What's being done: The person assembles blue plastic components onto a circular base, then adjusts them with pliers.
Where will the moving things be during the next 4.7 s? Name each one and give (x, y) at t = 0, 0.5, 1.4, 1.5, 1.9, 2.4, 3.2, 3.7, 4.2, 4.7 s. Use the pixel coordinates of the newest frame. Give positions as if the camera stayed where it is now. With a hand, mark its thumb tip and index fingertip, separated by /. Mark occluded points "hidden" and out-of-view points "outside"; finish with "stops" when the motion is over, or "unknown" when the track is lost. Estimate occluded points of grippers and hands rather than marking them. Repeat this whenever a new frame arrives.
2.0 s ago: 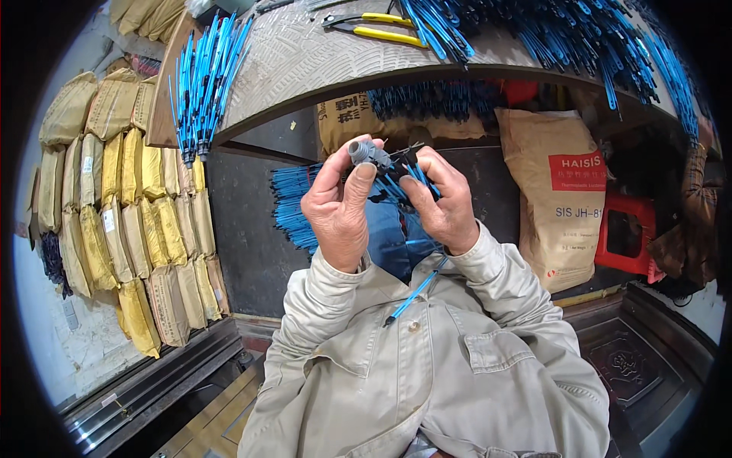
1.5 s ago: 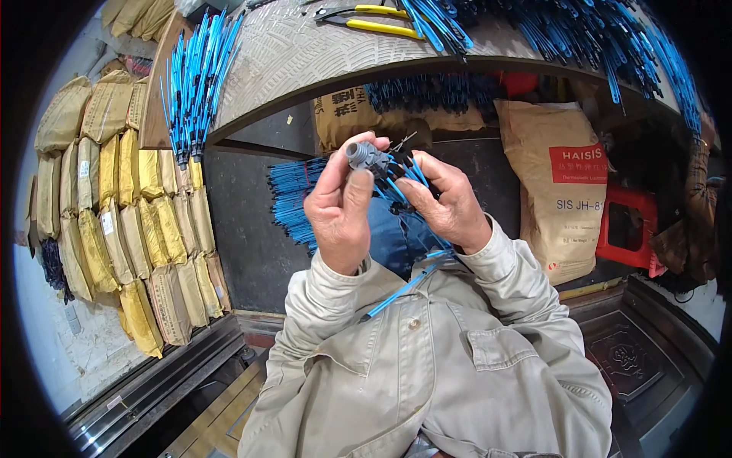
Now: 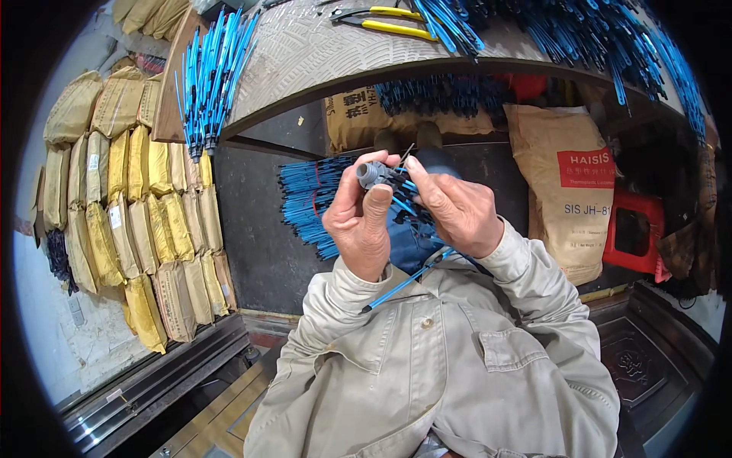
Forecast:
blue umbrella rib assembly with grey hub: (400, 192) (398, 200) (403, 224) (397, 228) (420, 234) (305, 240) (314, 235) (334, 244) (317, 253) (335, 248)
yellow-handled pliers: (376, 19) (376, 19) (376, 19) (376, 19) (376, 19) (376, 19) (380, 197) (387, 207) (388, 202) (347, 136)
left hand: (385, 188)/(379, 154) (405, 208)/(387, 171) (405, 228)/(389, 199) (418, 222)/(396, 199) (445, 228)/(421, 212) (295, 222)/(270, 219) (339, 220)/(308, 211) (354, 236)/(323, 223) (348, 239)/(320, 231) (360, 237)/(335, 227)
right hand: (425, 197)/(410, 162) (430, 215)/(417, 179) (434, 235)/(425, 224) (441, 238)/(435, 230) (451, 235)/(467, 241) (370, 45)/(379, 40) (416, 200)/(391, 181) (440, 191)/(390, 166) (403, 167)/(385, 161) (358, 220)/(346, 198)

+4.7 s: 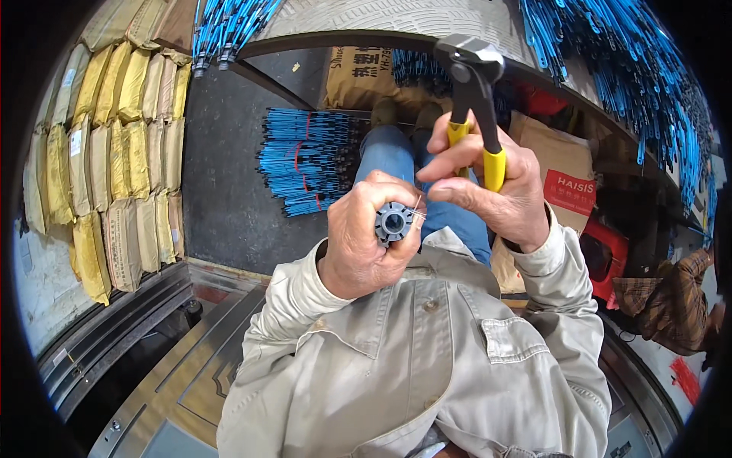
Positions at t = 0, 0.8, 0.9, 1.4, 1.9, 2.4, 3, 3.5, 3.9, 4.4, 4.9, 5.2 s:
blue umbrella rib assembly with grey hub: (393, 222) (387, 215) (373, 207) (361, 187) (362, 185) (368, 231) (351, 214) (366, 219) (371, 209) (372, 212) (382, 214) (396, 224)
yellow-handled pliers: (476, 109) (456, 136) (468, 158) (464, 159) (456, 147) (470, 237) (450, 226) (464, 237) (462, 200) (457, 197) (468, 215) (482, 223)
left hand: (421, 216)/(407, 199) (412, 207)/(399, 191) (407, 201)/(391, 185) (391, 187)/(373, 163) (387, 187)/(369, 164) (418, 274)/(414, 197) (403, 266)/(405, 192) (411, 273)/(424, 205) (427, 252)/(415, 185) (427, 248)/(413, 177) (417, 275)/(428, 189) (423, 287)/(439, 199)
right hand: (436, 199)/(432, 171) (437, 192)/(432, 175) (467, 174)/(465, 152) (463, 122)/(464, 119) (470, 146)/(472, 129) (513, 273)/(473, 259) (497, 268)/(464, 230) (530, 270)/(494, 248) (498, 209)/(477, 169) (494, 198)/(484, 171) (509, 223)/(500, 204) (520, 234)/(515, 214)

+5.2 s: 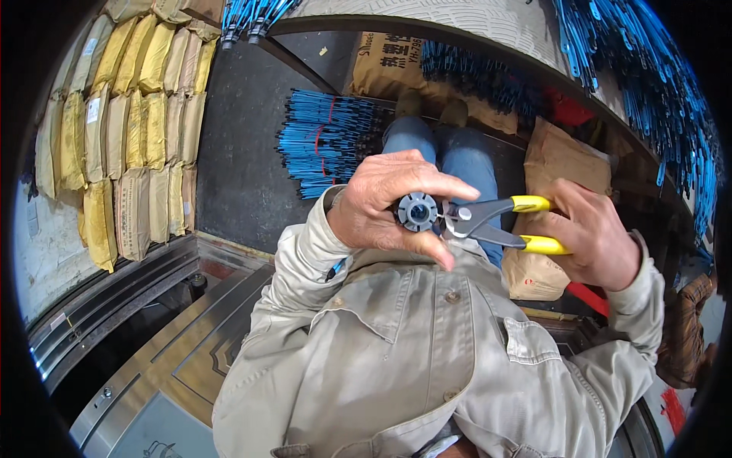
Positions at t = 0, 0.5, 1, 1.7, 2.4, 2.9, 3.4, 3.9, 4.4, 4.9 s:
blue umbrella rib assembly with grey hub: (417, 212) (414, 201) (436, 177) (435, 202) (379, 207) (393, 193) (389, 191) (397, 226) (398, 217) (404, 205)
yellow-handled pliers: (503, 222) (469, 249) (528, 160) (489, 151) (479, 193) (492, 190) (493, 184) (480, 240) (482, 241) (501, 229)
left hand: (438, 280)/(464, 191) (415, 288)/(468, 187) (430, 268)/(475, 121) (453, 272)/(424, 139) (424, 213)/(415, 181) (441, 206)/(430, 178) (436, 202)/(420, 177) (434, 273)/(452, 207) (428, 270)/(451, 206) (435, 261)/(454, 193)
right hand: (538, 239)/(536, 218) (518, 266)/(502, 306) (493, 195)/(479, 196) (448, 194)/(444, 183) (489, 186)/(486, 162) (494, 153)/(509, 147) (498, 157)/(502, 146) (509, 259)/(516, 212) (532, 276)/(495, 246) (530, 274)/(521, 210)

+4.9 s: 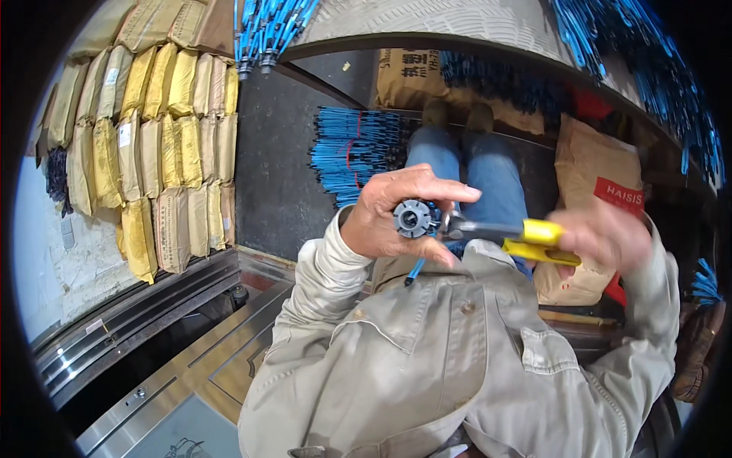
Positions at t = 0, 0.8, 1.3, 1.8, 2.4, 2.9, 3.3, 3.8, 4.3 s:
blue umbrella rib assembly with grey hub: (416, 219) (414, 212) (414, 191) (407, 207) (422, 195) (436, 214) (432, 203) (401, 173) (393, 174)
yellow-handled pliers: (515, 237) (497, 211) (501, 192) (486, 213) (485, 203) (530, 214) (517, 203) outside (480, 17)
left hand: (449, 272)/(464, 204) (459, 267)/(448, 192) (463, 246)/(448, 176) (434, 264)/(424, 189) (428, 243)/(436, 168) (437, 270)/(462, 194) (452, 249)/(455, 178) (440, 179)/(395, 112) (409, 179)/(378, 132)
right hand: (547, 281)/(533, 217) (543, 234)/(538, 197) (528, 215)/(549, 197) (507, 253)/(518, 227) (497, 231)/(505, 217) (565, 247)/(568, 221) (546, 242)/(551, 212) (486, 19)/outside (483, 303)/(441, 270)

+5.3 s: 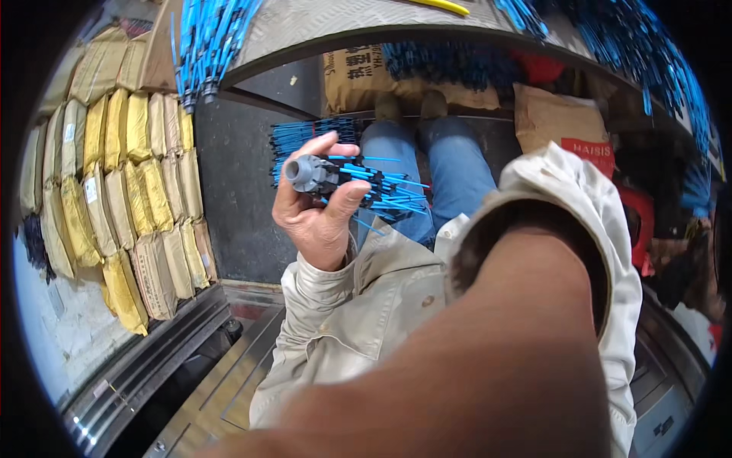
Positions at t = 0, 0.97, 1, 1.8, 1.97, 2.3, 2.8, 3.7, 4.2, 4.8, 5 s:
blue umbrella rib assembly with grey hub: (355, 183) (370, 191) (365, 191) (326, 174) (329, 176) (329, 188) (337, 191) (315, 180) (352, 183) (330, 171) (322, 171)
left hand: (369, 188)/(321, 138) (311, 189)/(370, 115) (308, 191)/(368, 121) (304, 149)/(321, 120) (292, 172)/(324, 129) (300, 200)/(326, 143) (297, 200)/(327, 148) (246, 170)/(271, 141) (329, 154)/(331, 130) (275, 121)/(283, 117) (267, 121)/(274, 116)
right hand: (344, 365)/(282, 319) (377, 158)/(360, 166) (372, 161)/(355, 170) (387, 228)/(374, 217) (383, 194)/(371, 195) (351, 158)/(347, 146) (346, 179)/(346, 171) (442, 244)/(446, 232) (364, 177)/(369, 156) (475, 258)/(456, 218) (469, 260)/(428, 206)

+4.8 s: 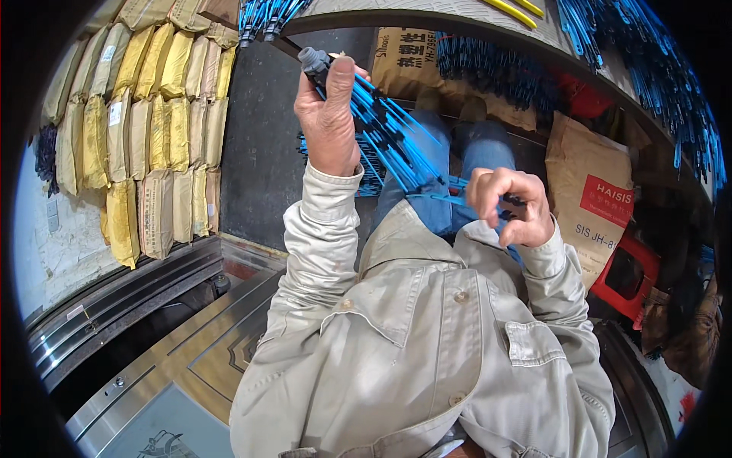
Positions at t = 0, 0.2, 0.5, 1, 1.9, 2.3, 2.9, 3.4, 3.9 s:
blue umbrella rib assembly with grey hub: (380, 128) (371, 126) (379, 144) (352, 139) (417, 142) (388, 146) (496, 137) (440, 198) (440, 220)
left hand: (342, 64)/(347, 66) (333, 62)/(338, 63) (334, 89)/(348, 80) (264, 104)/(302, 87) (264, 138)/(310, 100) (247, 227)/(286, 130) (345, 198)/(370, 140) (417, 221)/(420, 181) (406, 262)/(415, 213)
right hand: (503, 246)/(489, 207) (500, 245)/(466, 187) (445, 175)/(453, 90) (451, 157)/(446, 98) (505, 155)/(488, 124) (504, 183)/(455, 156) (536, 151)/(516, 112) (441, 211)/(446, 192) (449, 219)/(456, 205)

